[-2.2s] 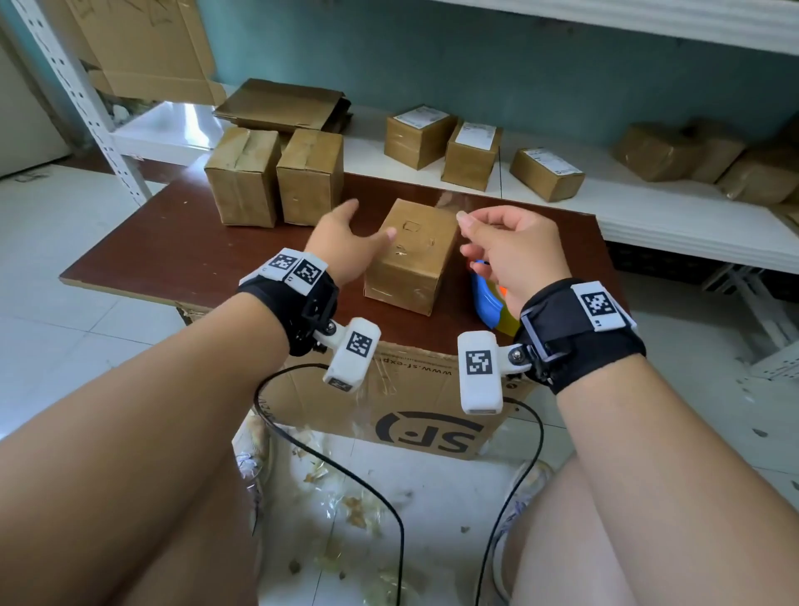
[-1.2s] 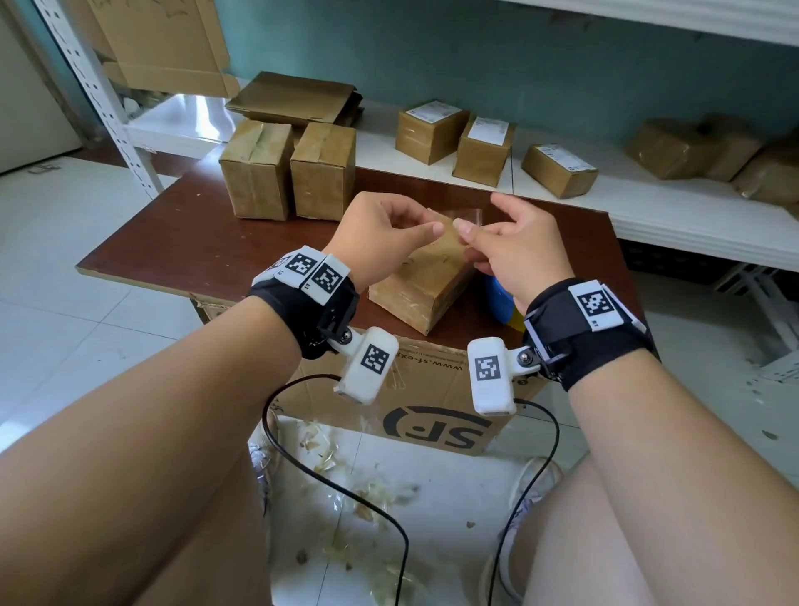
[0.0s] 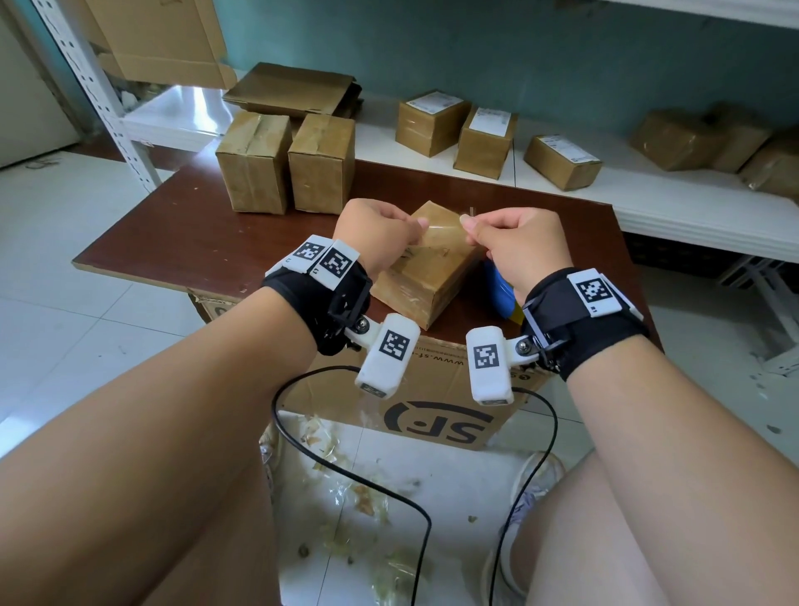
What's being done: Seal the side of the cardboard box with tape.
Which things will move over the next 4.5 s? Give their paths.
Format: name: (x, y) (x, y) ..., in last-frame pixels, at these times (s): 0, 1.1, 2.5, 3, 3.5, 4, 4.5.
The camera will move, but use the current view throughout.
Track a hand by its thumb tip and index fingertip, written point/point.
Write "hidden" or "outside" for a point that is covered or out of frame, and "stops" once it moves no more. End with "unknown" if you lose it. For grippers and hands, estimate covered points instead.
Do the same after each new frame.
small cardboard box with a drawn square: (428, 265) (428, 265) (437, 221) (435, 187) (463, 175) (469, 173) (474, 183)
strip of clear tape: (444, 222) (441, 243) (440, 230) (448, 196) (469, 186) (464, 204) (472, 206)
left hand: (424, 218)/(420, 236) (424, 238)/(409, 250) (416, 214)/(395, 204) (440, 180)/(403, 190) (454, 180)/(418, 184) (444, 195)/(434, 190) (452, 197)/(437, 182)
right hand: (462, 216)/(463, 231) (461, 235)/(466, 252) (470, 196)/(480, 218) (479, 167)/(485, 171) (508, 170)/(522, 162) (477, 155)/(515, 149) (481, 169)/(510, 179)

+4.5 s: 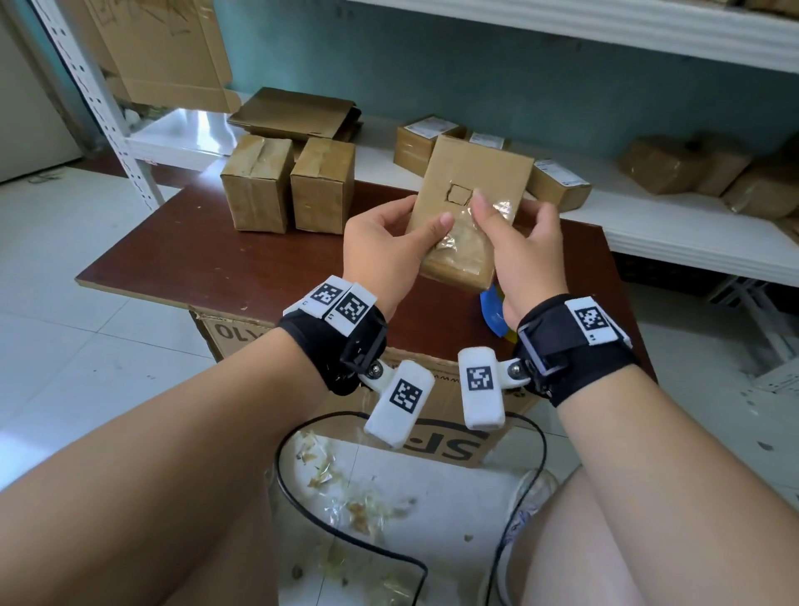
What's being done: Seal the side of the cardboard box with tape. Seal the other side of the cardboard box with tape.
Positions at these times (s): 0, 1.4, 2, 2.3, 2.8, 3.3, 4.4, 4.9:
small cardboard box with a drawn square: (469, 212) (417, 299) stops
blue and orange tape dispenser: (498, 312) (520, 284) (511, 245) (468, 254) (456, 265) (467, 267) (515, 274) (565, 274)
strip of clear tape: hidden hidden hidden hidden hidden hidden (463, 231) (453, 202)
left hand: (449, 222)/(434, 207) (397, 226)/(411, 229) (433, 223)/(443, 220) (419, 173)/(446, 196) (414, 203)/(417, 222) (424, 210)/(420, 234) (463, 221)/(459, 223) (448, 192)/(438, 199)
right hand: (476, 197)/(503, 205) (489, 292)/(520, 312) (533, 220)/(510, 225) (480, 207)/(469, 254) (447, 240)/(487, 285) (461, 248)/(504, 288) (494, 260)/(554, 300) (557, 259)/(592, 292)

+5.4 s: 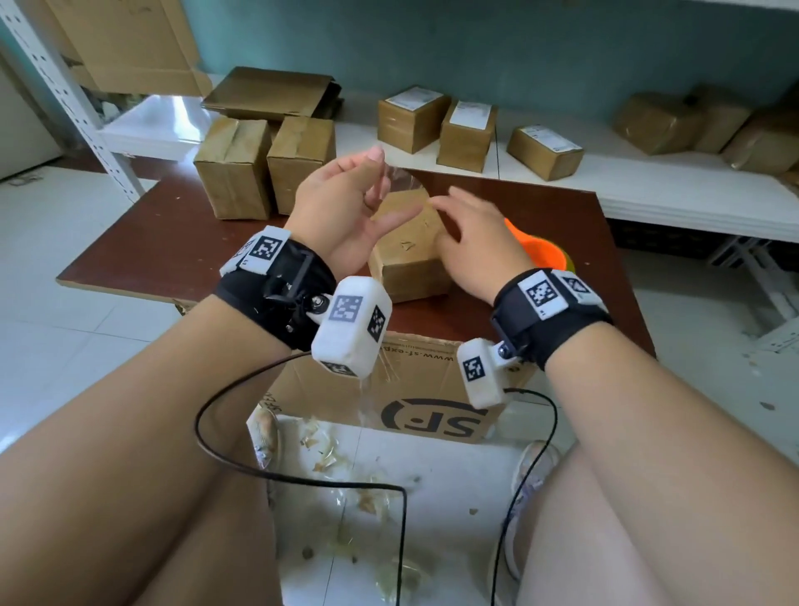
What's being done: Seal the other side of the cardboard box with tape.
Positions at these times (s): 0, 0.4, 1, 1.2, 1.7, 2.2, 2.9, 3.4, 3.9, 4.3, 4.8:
small cardboard box with a drawn square: (409, 249) (405, 276) (423, 293) (423, 293) (423, 293) (423, 293) (423, 293) (423, 293) (423, 293) (424, 291) (431, 237)
strip of clear tape: (401, 179) (397, 188) (414, 193) (419, 192) (428, 209) (423, 211) (410, 240) (415, 253) (416, 258) (417, 259) hidden
left hand: (386, 160)/(386, 164) (381, 161)/(380, 170) (401, 181)/(397, 177) (414, 191)/(400, 172) (407, 202)/(406, 214) (402, 206)/(398, 225) (400, 242)/(375, 240) (402, 247)/(370, 238) (404, 253)/(370, 236) (397, 250)/(375, 276) (394, 210)/(399, 186)
right hand: (437, 232)/(430, 199) (418, 281)/(419, 251) (425, 212)/(434, 219) (446, 204)/(454, 201) (451, 218)/(458, 212) (449, 213)/(454, 217) (435, 237)/(441, 247) (432, 244)/(440, 254) (430, 248)/(439, 259) (434, 246)/(456, 269) (427, 200)/(486, 211)

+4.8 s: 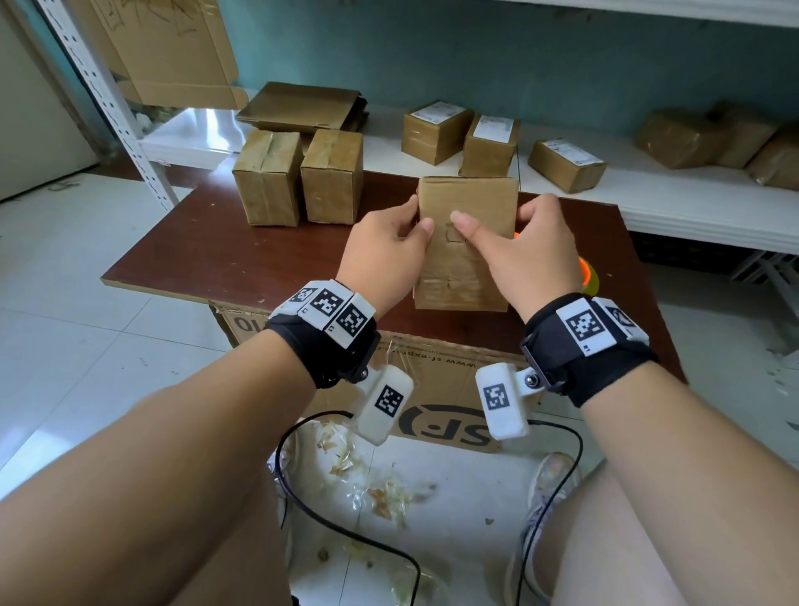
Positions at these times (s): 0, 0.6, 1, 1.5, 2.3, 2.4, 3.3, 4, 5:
small cardboard box with a drawn square: (464, 244) (453, 247) (453, 239) (445, 232) (491, 219) (489, 226) (471, 212) (479, 207) (478, 234)
left hand: (426, 218)/(429, 196) (443, 202)/(432, 201) (415, 187)/(424, 206) (408, 180)/(396, 242) (443, 213)/(448, 191) (442, 218)/(452, 198) (441, 213)/(462, 187) (441, 203)/(440, 182) (443, 174)/(427, 246)
right hand: (459, 209)/(514, 220) (451, 203)/(500, 206) (510, 186)/(490, 200) (461, 249)/(473, 189) (533, 173)/(514, 198) (529, 169)/(511, 206) (508, 178)/(490, 197) (497, 178)/(500, 212) (480, 197)/(501, 207)

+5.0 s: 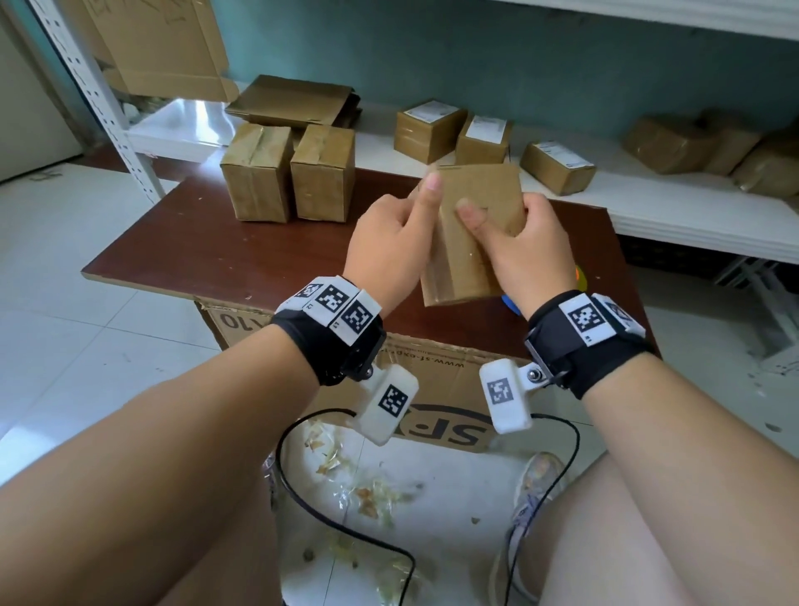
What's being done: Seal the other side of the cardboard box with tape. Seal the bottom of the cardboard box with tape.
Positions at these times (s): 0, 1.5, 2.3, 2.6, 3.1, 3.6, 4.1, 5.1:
small cardboard box with a drawn square: (467, 234) (436, 210) (428, 216) (413, 210) (415, 213) (428, 223) (438, 233) (452, 244)
left hand: (433, 172)/(416, 245) (421, 178)/(403, 229) (414, 177)/(396, 230) (422, 173)/(381, 225) (405, 155)/(378, 219) (411, 187)/(389, 242) (437, 228)/(426, 200) (430, 251)/(413, 225)
right hand: (470, 196)/(491, 208) (464, 195)/(482, 171) (444, 204)/(485, 160) (453, 191)/(469, 171) (452, 196)/(477, 175) (474, 200)/(476, 188) (476, 225)/(472, 196) (444, 250)/(461, 226)

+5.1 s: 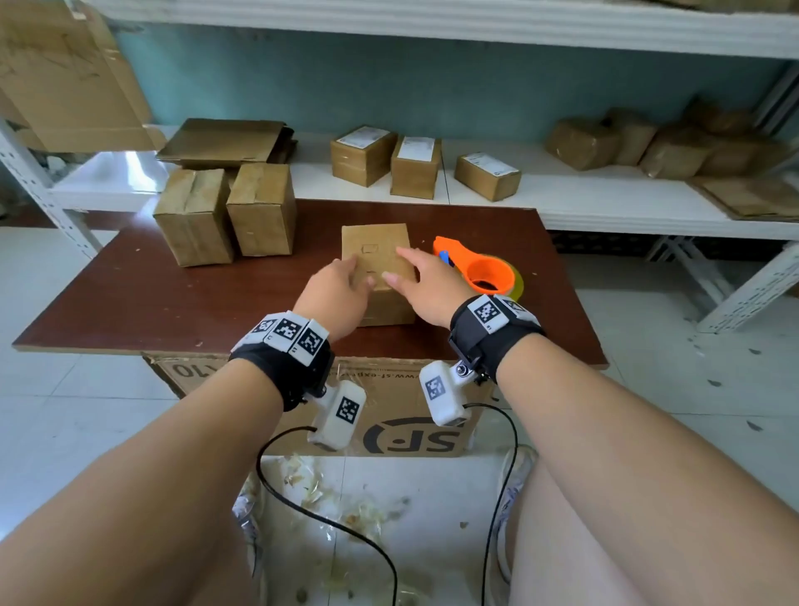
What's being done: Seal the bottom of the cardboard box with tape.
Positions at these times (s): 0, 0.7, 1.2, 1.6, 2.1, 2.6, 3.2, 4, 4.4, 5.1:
small cardboard box with a drawn square: (378, 271) (370, 300) stops
blue and orange tape dispenser: (482, 271) (474, 262) (455, 226) (402, 192) (366, 203) (380, 206) (387, 206) (354, 238) (356, 247) (380, 285)
left hand: (372, 274)/(354, 251) (359, 248)/(367, 249) (355, 232)/(353, 216) (355, 203)/(348, 210) (340, 233)/(386, 235) (326, 221)/(366, 234) (337, 208)/(382, 231) (331, 205)/(348, 220) (333, 217)/(358, 229) (344, 252)/(362, 260)
right hand: (385, 271)/(399, 246) (442, 284)/(460, 300) (461, 214)/(460, 230) (428, 164)/(422, 210) (387, 187)/(373, 232) (396, 191)/(364, 230) (391, 197)/(371, 248) (360, 272)/(434, 277) (370, 280)/(449, 277) (385, 303)/(445, 301)

